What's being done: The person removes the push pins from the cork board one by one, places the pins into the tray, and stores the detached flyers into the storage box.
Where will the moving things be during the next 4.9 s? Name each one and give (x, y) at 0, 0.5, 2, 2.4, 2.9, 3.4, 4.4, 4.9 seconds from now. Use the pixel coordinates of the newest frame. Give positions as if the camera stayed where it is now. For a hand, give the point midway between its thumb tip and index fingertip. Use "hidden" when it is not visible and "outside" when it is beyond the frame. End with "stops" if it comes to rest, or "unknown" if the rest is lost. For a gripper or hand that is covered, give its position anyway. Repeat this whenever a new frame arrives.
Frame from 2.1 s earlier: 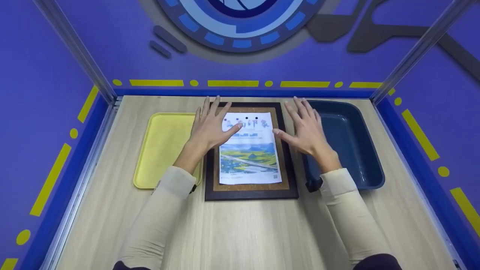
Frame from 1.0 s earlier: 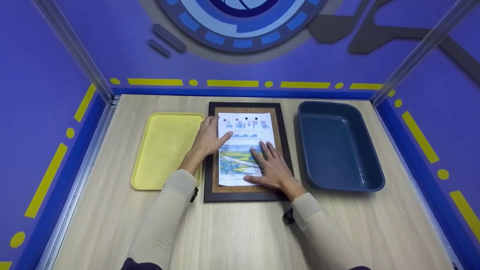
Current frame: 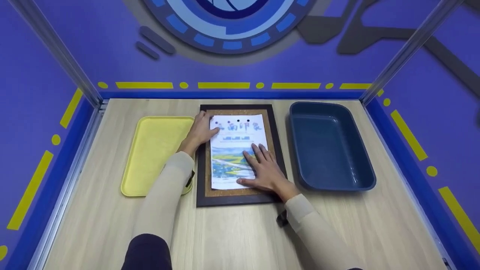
purple push pin: (217, 122) (217, 122) (217, 122) (217, 121) (217, 121) (216, 119) (205, 118) (192, 130)
left hand: (219, 124) (221, 126) (219, 125) (219, 124) (218, 124) (219, 122) (207, 122) (195, 132)

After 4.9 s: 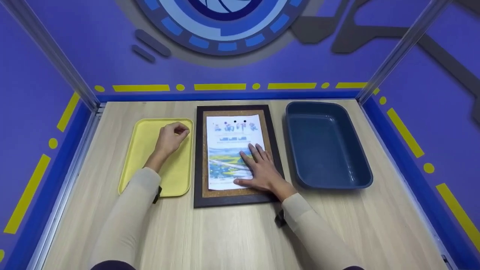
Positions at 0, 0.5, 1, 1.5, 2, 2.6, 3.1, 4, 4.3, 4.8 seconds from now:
purple push pin: (188, 131) (189, 139) stops
left hand: (192, 133) (192, 142) (191, 142) (190, 143) (191, 139) (210, 123) (218, 121) (229, 126) stops

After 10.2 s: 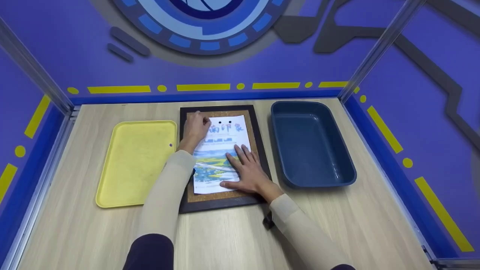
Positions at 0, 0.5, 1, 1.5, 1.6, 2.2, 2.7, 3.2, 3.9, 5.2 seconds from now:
pink push pin: (210, 123) (210, 123) (208, 120) (205, 117) (203, 117) (175, 126) (167, 134) stops
left hand: (213, 125) (212, 125) (210, 122) (208, 120) (206, 121) (179, 129) (170, 137) (172, 136) (214, 124) (223, 125)

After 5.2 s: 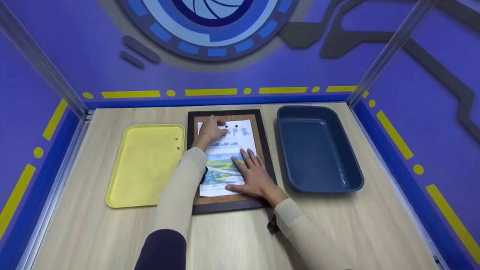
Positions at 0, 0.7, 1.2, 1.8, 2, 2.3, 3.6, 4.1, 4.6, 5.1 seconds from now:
black push pin: (227, 126) (226, 126) (227, 126) (226, 126) (227, 126) (226, 126) (194, 120) (172, 140) (172, 149) (172, 150)
left hand: (229, 130) (229, 129) (228, 128) (228, 128) (228, 128) (228, 128) (199, 123) (177, 143) (176, 151) (200, 138)

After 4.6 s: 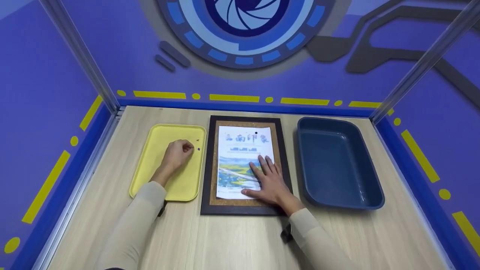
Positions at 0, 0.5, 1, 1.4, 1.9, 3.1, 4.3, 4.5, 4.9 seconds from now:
left hand: (196, 151) (220, 141) (246, 136) (256, 134) stops

